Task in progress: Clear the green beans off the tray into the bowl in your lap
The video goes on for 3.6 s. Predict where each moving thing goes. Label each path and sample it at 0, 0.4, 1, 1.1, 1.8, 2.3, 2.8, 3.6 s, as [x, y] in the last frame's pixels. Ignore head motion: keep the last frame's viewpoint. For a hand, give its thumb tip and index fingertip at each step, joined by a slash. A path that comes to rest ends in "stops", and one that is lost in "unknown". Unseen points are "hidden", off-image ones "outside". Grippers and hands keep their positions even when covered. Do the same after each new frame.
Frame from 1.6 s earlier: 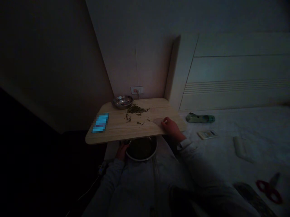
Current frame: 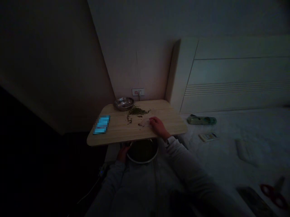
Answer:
clear plastic scraper: [146, 122] [144, 124] [143, 127] [143, 127] [143, 129] stops
right hand: [150, 120]/[148, 121] [149, 123]/[147, 123] [148, 124]/[146, 125] [148, 125]/[145, 125] [148, 126]/[146, 126] [147, 127]/[145, 128] stops

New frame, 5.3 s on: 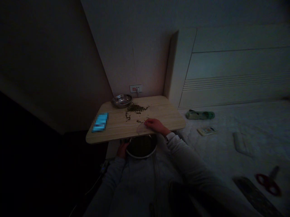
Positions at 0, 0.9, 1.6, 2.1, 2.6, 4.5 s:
clear plastic scraper: [141, 128] [141, 128] [148, 117] [144, 118] [144, 120] [143, 120]
right hand: [145, 125]/[144, 125] [145, 124]/[144, 126] [152, 115]/[151, 115] [150, 118]/[148, 117] [148, 119]/[146, 119] [148, 120]/[146, 119]

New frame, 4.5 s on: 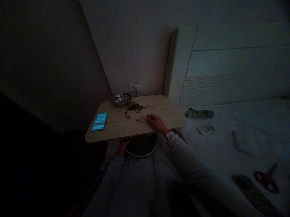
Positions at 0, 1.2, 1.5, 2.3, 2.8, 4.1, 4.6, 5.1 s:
clear plastic scraper: [143, 119] [136, 122] [135, 120] [126, 130] [126, 122] [146, 130] [154, 126] [155, 117]
right hand: [147, 119]/[145, 118] [141, 121]/[140, 120] [138, 119]/[137, 119] [134, 129]/[130, 129] [130, 123]/[125, 122] [152, 128]/[147, 130] [160, 125]/[155, 127] [163, 117]/[157, 117]

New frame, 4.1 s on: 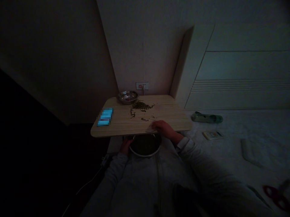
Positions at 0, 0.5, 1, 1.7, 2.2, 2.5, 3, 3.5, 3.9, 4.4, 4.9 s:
clear plastic scraper: [150, 130] [159, 127] [161, 117] [155, 133] [155, 129] [159, 126] [161, 122] [161, 118] [159, 113] [158, 109] [148, 114]
right hand: [157, 128]/[151, 130] [165, 126]/[160, 127] [168, 118]/[163, 117] [162, 137]/[155, 133] [162, 136]/[156, 132] [164, 131]/[159, 128] [166, 126]/[162, 124] [167, 121]/[162, 119] [165, 115]/[161, 113] [163, 109]/[160, 109] [152, 113]/[149, 111]

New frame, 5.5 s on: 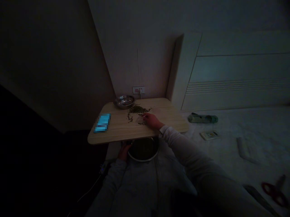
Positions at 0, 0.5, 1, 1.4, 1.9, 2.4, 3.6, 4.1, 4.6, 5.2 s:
clear plastic scraper: [141, 120] [138, 125] [142, 125] [142, 126] [142, 126] [141, 126] [141, 126] [137, 127] [135, 129] [134, 133]
right hand: [144, 118]/[141, 117] [141, 121]/[138, 122] [146, 125]/[144, 123] [147, 126]/[144, 125] [147, 127]/[144, 124] [145, 126]/[144, 124] [143, 127]/[143, 123] [142, 126]/[140, 123] [139, 127]/[136, 125] [138, 131]/[134, 129]

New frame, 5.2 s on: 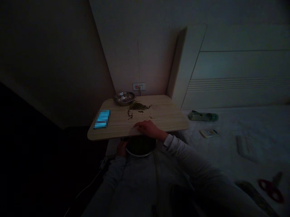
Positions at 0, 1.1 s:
clear plastic scraper: [134, 130] [147, 114]
right hand: [138, 128]/[134, 126] [152, 115]/[149, 113]

